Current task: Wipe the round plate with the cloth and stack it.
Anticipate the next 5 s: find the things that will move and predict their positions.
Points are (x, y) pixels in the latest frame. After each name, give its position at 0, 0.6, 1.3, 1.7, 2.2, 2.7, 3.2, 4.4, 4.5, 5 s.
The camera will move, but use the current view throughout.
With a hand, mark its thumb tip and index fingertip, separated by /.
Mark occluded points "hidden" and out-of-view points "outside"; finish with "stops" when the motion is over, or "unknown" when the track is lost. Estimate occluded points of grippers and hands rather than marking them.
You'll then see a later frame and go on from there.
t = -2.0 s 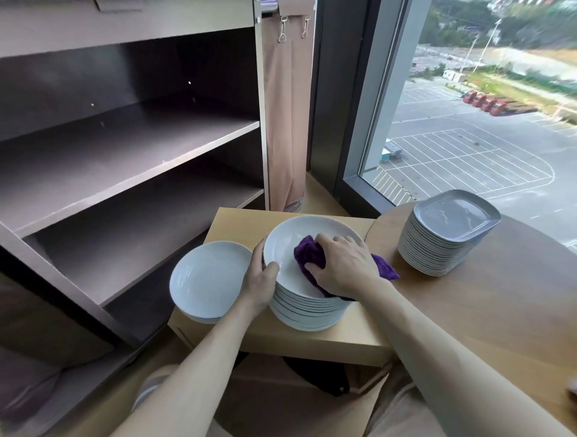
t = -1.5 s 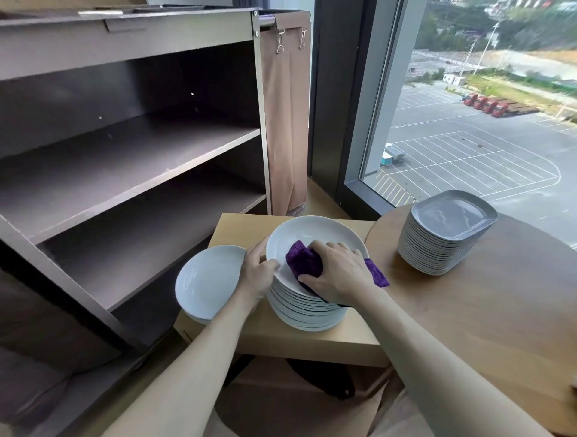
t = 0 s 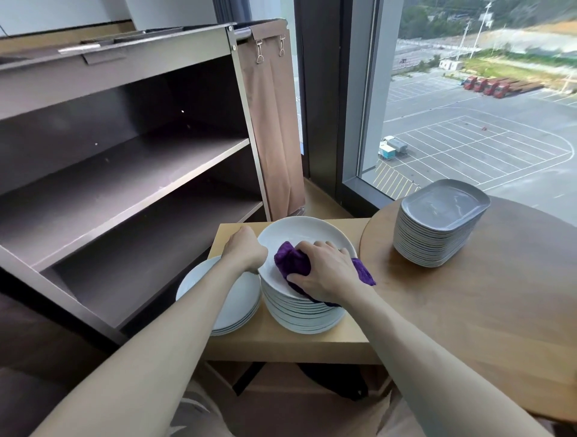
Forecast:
purple cloth: (314, 268) (297, 270) (301, 280) (320, 274) (337, 268) (321, 279) (303, 258) (353, 288) (346, 286) (317, 251)
round white plate: (306, 256) (231, 232) (215, 287) stops
left hand: (250, 253)/(250, 251) (191, 260)/(196, 248) (186, 321)/(185, 308) (183, 312)/(187, 314) (260, 273)/(250, 253) (273, 274)/(257, 247) (271, 271)/(261, 248) (274, 268)/(273, 242) (275, 265)/(274, 241) (272, 262)/(269, 244)
right hand: (288, 272)/(299, 258) (273, 272)/(279, 249) (274, 279)/(282, 259) (294, 269)/(301, 260) (306, 261)/(316, 253) (290, 284)/(291, 273) (272, 263)/(274, 248) (317, 284)/(319, 271) (309, 287)/(310, 272) (286, 253)/(294, 242)

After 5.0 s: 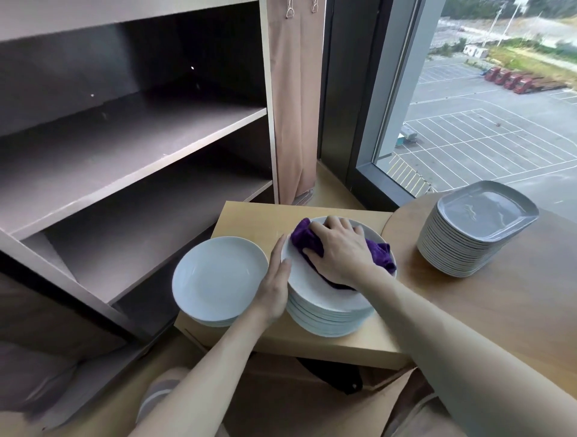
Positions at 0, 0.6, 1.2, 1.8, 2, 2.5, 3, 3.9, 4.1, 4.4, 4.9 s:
purple cloth: (338, 249) (384, 266) (329, 268) (373, 262) (376, 274) (337, 277) (363, 238) (352, 282) (341, 274) (340, 271) (346, 274)
left hand: (287, 256)/(285, 235) (285, 260)/(285, 237) (284, 258)/(288, 237) (289, 265)/(290, 236) (292, 264)/(288, 235) (313, 309)/(290, 238) (315, 302)/(288, 235) (317, 302)/(286, 235) (316, 300)/(286, 234) (314, 296)/(294, 246) (299, 260)/(299, 266)
right hand: (304, 247)/(313, 235) (342, 258)/(357, 254) (295, 261)/(302, 252) (343, 244)/(348, 242) (342, 268)/(340, 260) (300, 267)/(297, 259) (323, 234)/(328, 226) (309, 278)/(308, 269) (301, 265)/(306, 257) (303, 274)/(311, 256) (311, 274)/(320, 258)

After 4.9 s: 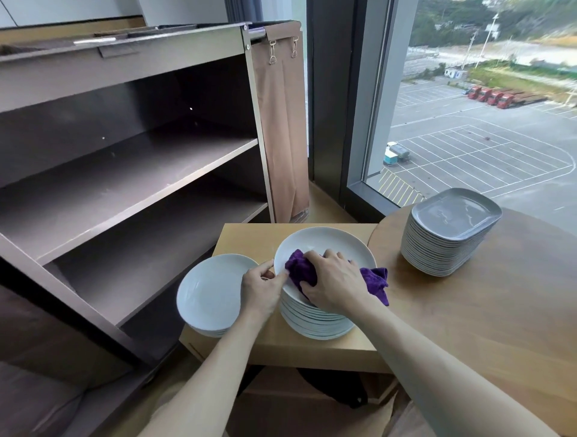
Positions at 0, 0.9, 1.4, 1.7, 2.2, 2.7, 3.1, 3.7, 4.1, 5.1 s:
purple cloth: (332, 277) (335, 274) (332, 279) (332, 284) (332, 285) (353, 274) (368, 269) (331, 254) (323, 280) (344, 251)
round white plate: (325, 266) (286, 257) (217, 266) (218, 281) (221, 287) stops
left hand: (289, 267)/(290, 272) (241, 252)/(240, 234) (181, 289)/(170, 280) (187, 305)/(177, 295) (194, 305)/(180, 301) (206, 293)/(189, 277) (323, 295)/(279, 241) (319, 309)/(288, 242) (319, 311)/(281, 248) (317, 310)/(280, 250)
right hand: (300, 279)/(309, 265) (324, 264)/(328, 244) (320, 274)/(322, 254) (318, 279)/(319, 259) (319, 278)/(320, 261) (340, 264)/(342, 249) (347, 258)/(350, 246) (296, 249)/(301, 241) (294, 280)/(292, 274) (310, 248)/(308, 240)

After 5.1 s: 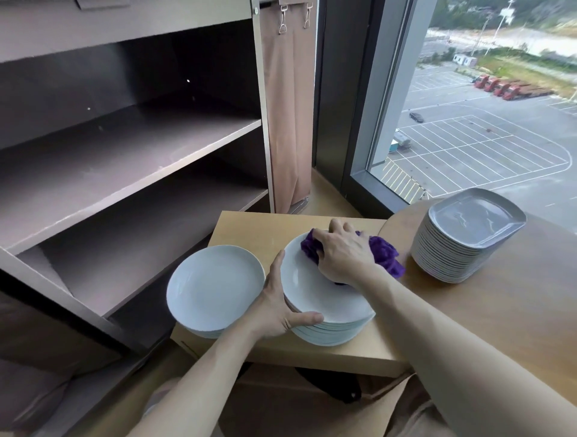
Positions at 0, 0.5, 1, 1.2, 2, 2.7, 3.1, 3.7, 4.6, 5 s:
purple cloth: (353, 252) (327, 289) (381, 288) (393, 271) (330, 273) (388, 262) (360, 250) (333, 287) (359, 249) (332, 269)
right hand: (317, 247)/(314, 237) (309, 282)/(302, 286) (342, 286)/(343, 279) (356, 266)/(357, 257) (296, 259)/(301, 274) (347, 255)/(357, 260) (325, 241)/(331, 241) (305, 273)/(311, 292) (324, 242)/(331, 244) (292, 260)/(293, 262)

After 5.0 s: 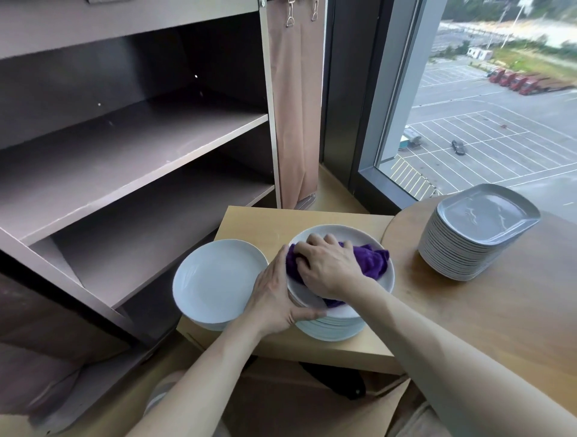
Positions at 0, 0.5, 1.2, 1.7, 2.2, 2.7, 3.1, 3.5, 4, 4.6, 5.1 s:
purple cloth: (337, 265) (374, 279) (384, 275) (382, 275) (376, 271) (368, 267) (366, 268) (366, 268) (372, 271) (385, 263) (376, 277)
round white plate: (340, 270) (340, 270) (340, 270) (340, 270) (340, 270) (340, 270) (340, 270) (340, 270) (338, 273) (320, 269) (227, 258)
left hand: (329, 312)/(288, 241) (330, 312)/(288, 242) (293, 265)/(294, 252) (287, 270)/(301, 253) (287, 267)/(292, 251) (292, 271)/(297, 250) (302, 295)/(316, 278) (300, 300)/(298, 302) (287, 292)/(288, 303) (275, 269)/(275, 287) (194, 288)/(206, 292)
right hand: (297, 255)/(298, 257) (330, 271)/(337, 271) (342, 280)/(349, 256) (342, 280)/(346, 257) (338, 274)/(338, 252) (330, 274)/(333, 252) (322, 268)/(331, 250) (325, 272)/(329, 249) (332, 272)/(337, 258) (350, 261)/(356, 245) (339, 275)/(341, 259)

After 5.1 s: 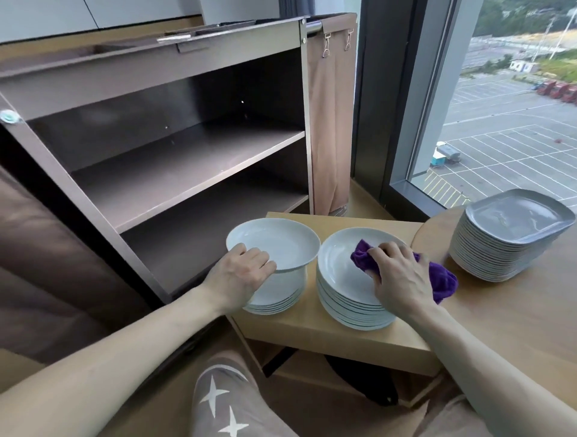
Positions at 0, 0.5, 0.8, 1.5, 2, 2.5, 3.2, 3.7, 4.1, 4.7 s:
purple cloth: (403, 268) (403, 270) (413, 264) (408, 259) (368, 266) (395, 286) (390, 244) (366, 278) (386, 274) (371, 249)
round white plate: (273, 244) (263, 267) stops
left hand: (247, 266)/(255, 273) (239, 313)/(254, 307) (264, 299)/(265, 300) (353, 295)/(328, 231) (352, 302)/(331, 230) (353, 299)/(327, 233) (352, 300)/(331, 229) (351, 302)/(331, 230) (353, 301)/(334, 230) (352, 302)/(328, 227)
right hand: (369, 266)/(370, 253) (370, 266)/(371, 258) (381, 257)/(381, 251) (371, 255)/(378, 249) (335, 255)/(332, 251) (366, 282)/(360, 285) (357, 245)/(356, 239) (339, 270)/(331, 266) (368, 275)/(359, 253) (347, 234)/(352, 239)

